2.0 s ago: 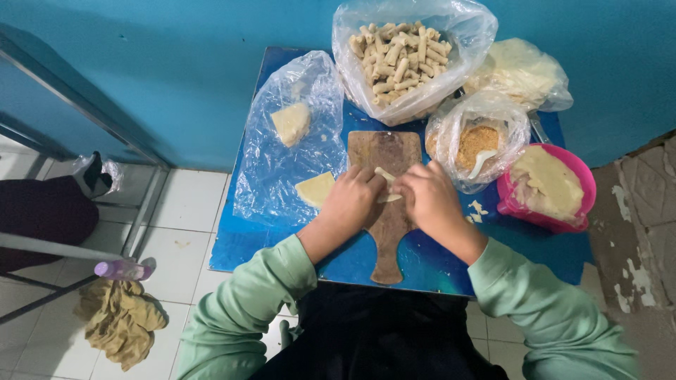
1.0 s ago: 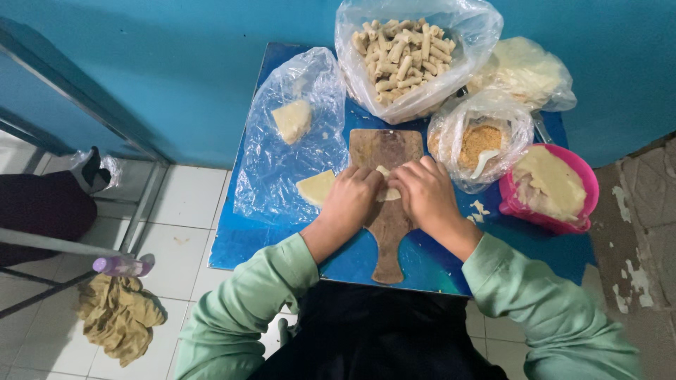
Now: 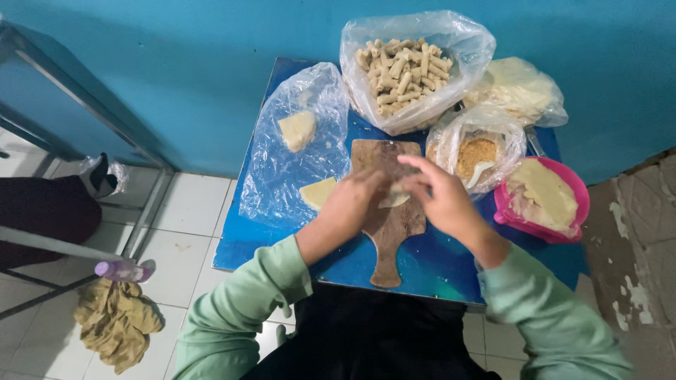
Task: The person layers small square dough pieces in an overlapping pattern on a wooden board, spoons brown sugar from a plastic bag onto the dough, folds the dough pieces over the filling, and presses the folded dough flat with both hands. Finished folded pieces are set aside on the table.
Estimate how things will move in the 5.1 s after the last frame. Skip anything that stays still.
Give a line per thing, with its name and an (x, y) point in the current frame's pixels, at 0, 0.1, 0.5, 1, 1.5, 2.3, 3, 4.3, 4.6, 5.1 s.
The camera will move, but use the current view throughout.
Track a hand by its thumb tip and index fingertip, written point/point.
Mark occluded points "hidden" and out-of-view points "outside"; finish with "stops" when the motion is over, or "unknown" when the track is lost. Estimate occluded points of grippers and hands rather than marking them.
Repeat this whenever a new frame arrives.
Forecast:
white plastic spoon: (478, 172) (478, 172) (478, 172) (495, 151) (499, 154) (414, 203) (422, 210) (491, 163) stops
small filled dough wrapper: (396, 187) (401, 202) hidden hidden hidden hidden hidden hidden hidden hidden
small filled dough wrapper: (394, 198) (394, 198) (394, 198) (381, 193) (392, 194) (392, 221) (389, 221) (391, 223) (389, 220) (388, 217)
left hand: (383, 194)/(387, 181) (388, 206)/(391, 197) (417, 95)/(421, 82) (352, 190)/(349, 190) (382, 185)/(372, 179) (373, 218)/(375, 191) (372, 223)/(373, 196) (380, 230)/(386, 201) (380, 239)/(387, 225) (387, 246)/(383, 226)
right hand: (407, 187)/(400, 161) (421, 203)/(414, 169) (470, 199)/(465, 172) (488, 147)/(492, 143) (523, 142)/(514, 144) (435, 193)/(427, 195) (445, 213)/(440, 208) (409, 221)/(409, 209) (407, 224)/(400, 212) (398, 225)/(398, 223)

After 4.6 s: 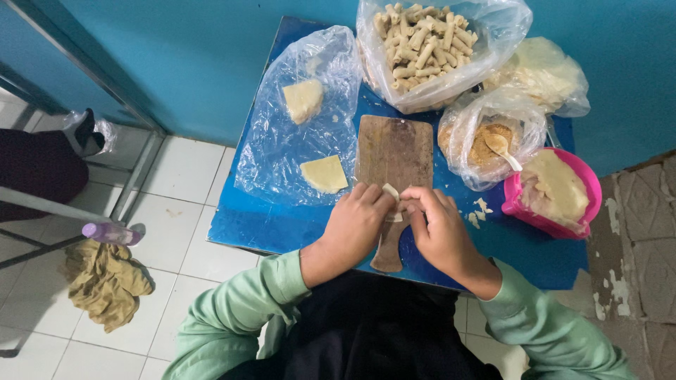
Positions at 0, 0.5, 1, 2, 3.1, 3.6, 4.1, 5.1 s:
thin stack of dough wrappers: (324, 174) (324, 174) (324, 174) (324, 174) (332, 174) (332, 173) (340, 165) (388, 167)
small filled dough wrapper: (393, 203) (391, 199) (392, 199) (388, 198) (387, 176) hidden hidden hidden
left hand: (381, 220)/(389, 207) (387, 228)/(385, 207) (380, 201)/(382, 193) (377, 199)/(376, 194) (318, 172)/(326, 159) (327, 169)/(320, 161) (328, 163)/(323, 156) (391, 146)/(379, 149)
right hand: (409, 207)/(404, 195) (400, 208)/(400, 205) (399, 203)/(402, 197) (395, 199)/(396, 196) (397, 181)/(388, 169) (459, 87)/(474, 51) (399, 155)/(396, 133) (396, 151)/(400, 141)

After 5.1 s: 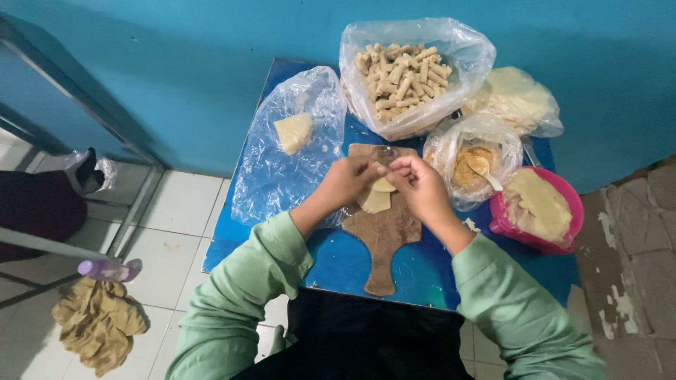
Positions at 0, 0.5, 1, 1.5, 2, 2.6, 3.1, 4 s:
clear plastic bag: (292, 148) (292, 148) (292, 148) (292, 148) (292, 148) (289, 152) (291, 96) (317, 113)
thin stack of dough wrappers: (378, 191) (367, 183) (359, 177) (375, 174) (378, 183) (369, 179) (377, 189) (377, 189)
left hand: (382, 171)/(371, 175) (360, 173)/(362, 162) (345, 161)/(347, 148) (369, 157)/(375, 134) (364, 178)/(370, 156) (268, 202)/(269, 192) (307, 123)/(308, 114) (285, 100)/(293, 100)
right hand: (387, 176)/(390, 167) (382, 180)/(377, 158) (382, 183)/(383, 177) (395, 174)/(400, 167) (391, 182)/(392, 158) (369, 188)/(367, 172) (307, 141)/(310, 141) (271, 100)/(273, 108)

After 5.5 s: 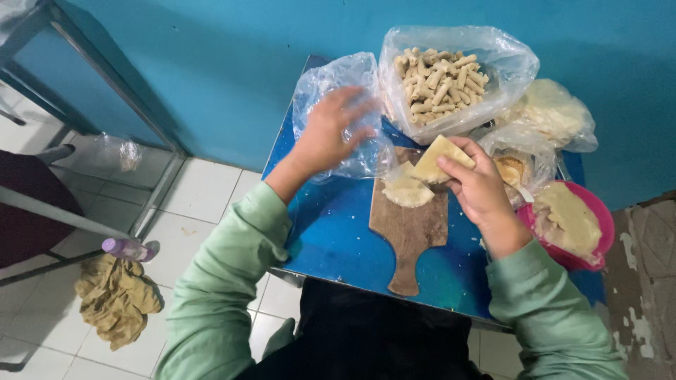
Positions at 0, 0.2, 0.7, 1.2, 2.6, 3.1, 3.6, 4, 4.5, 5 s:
wooden cutting board: (409, 214) (409, 214) (409, 214) (413, 236) stops
clear plastic bag: (340, 114) (331, 125) (322, 132) stops
thick stack of dough wrappers: (438, 161) (438, 167) (442, 165) (438, 173) (419, 176) (417, 179) (417, 173) (399, 155) stops
single dough wrapper: hidden hidden hidden hidden hidden hidden (468, 159) (407, 199) (411, 207) (409, 206)
left hand: (367, 134)/(370, 107) (364, 167)/(357, 156) (392, 212)/(401, 147) (409, 226)/(411, 155) (406, 196)/(421, 159) (416, 199)/(422, 161) (405, 188)/(421, 151) (397, 170)/(392, 135) (398, 171)/(394, 137) (397, 170)/(387, 136)
right hand: (444, 159)/(445, 142) (448, 165)/(447, 147) (454, 164)/(458, 149) (447, 170)/(450, 155) (422, 197)/(424, 190) (425, 191)/(424, 192) (496, 155)/(493, 154) (413, 219)/(416, 217) (428, 199)/(427, 192) (419, 198)/(420, 195)

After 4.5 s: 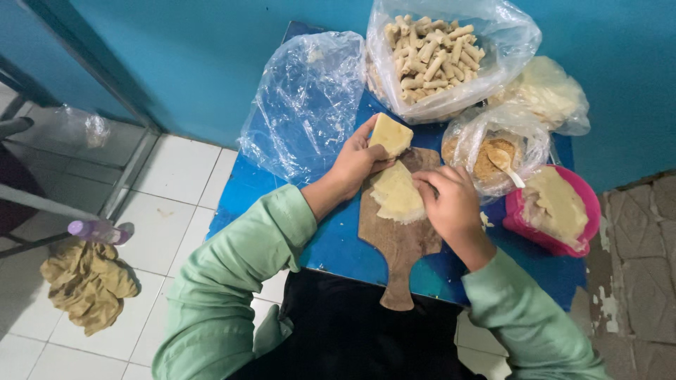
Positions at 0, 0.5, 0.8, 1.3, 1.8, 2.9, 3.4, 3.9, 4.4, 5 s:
thick stack of dough wrappers: (390, 136) (387, 135) (385, 137) (390, 140) (386, 141) (410, 158) (408, 164) (388, 142) (392, 143) (395, 144)
single dough wrapper: hidden hidden hidden hidden hidden hidden (415, 169) (401, 187) (397, 195) (397, 197)
left hand: (385, 152)/(381, 116) (384, 152)/(374, 114) (386, 153)/(369, 114) (389, 157)/(374, 118) (386, 157)/(370, 117) (393, 165)/(398, 135) (402, 178)/(402, 137) (382, 154)/(375, 121) (386, 155)/(379, 121) (389, 157)/(384, 122)
right hand: (415, 182)/(415, 175) (406, 180)/(407, 178) (408, 180)/(410, 176) (421, 178)/(422, 175) (406, 200)/(411, 197) (412, 182)/(417, 168) (422, 175)/(424, 171) (423, 190)/(426, 187) (407, 213)/(407, 203) (409, 205)/(419, 196)

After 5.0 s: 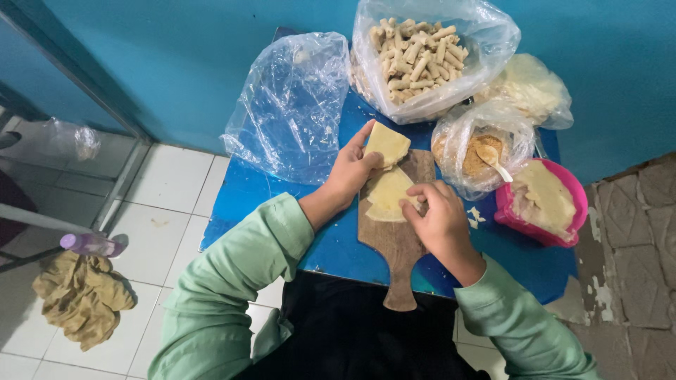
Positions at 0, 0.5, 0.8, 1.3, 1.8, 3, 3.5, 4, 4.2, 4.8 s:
thick stack of dough wrappers: (387, 145) (388, 145) (389, 146) (388, 147) (389, 148) (402, 172) (393, 157) (390, 154) (390, 155) (410, 180)
single dough wrapper: (390, 196) (390, 197) (391, 197) (391, 197) (388, 200) (386, 210) (386, 210) (386, 210) (386, 210) hidden
single dough wrapper: hidden hidden hidden hidden hidden hidden (441, 169) (395, 196) (394, 197) (389, 218)
left hand: (381, 158)/(374, 123) (383, 158)/(375, 123) (384, 159)/(378, 123) (381, 156)/(376, 124) (382, 155)/(376, 124) (401, 193)/(406, 147) (385, 168)/(386, 132) (384, 162)/(381, 129) (385, 163)/(382, 130) (408, 195)/(415, 151)
right hand: (403, 204)/(411, 195) (409, 197)/(412, 194) (413, 198)/(414, 197) (409, 197)/(414, 185) (406, 199)/(404, 192) (411, 187)/(411, 182) (456, 172)/(454, 170) (397, 224)/(397, 219) (395, 228)/(393, 222) (408, 209)/(420, 194)

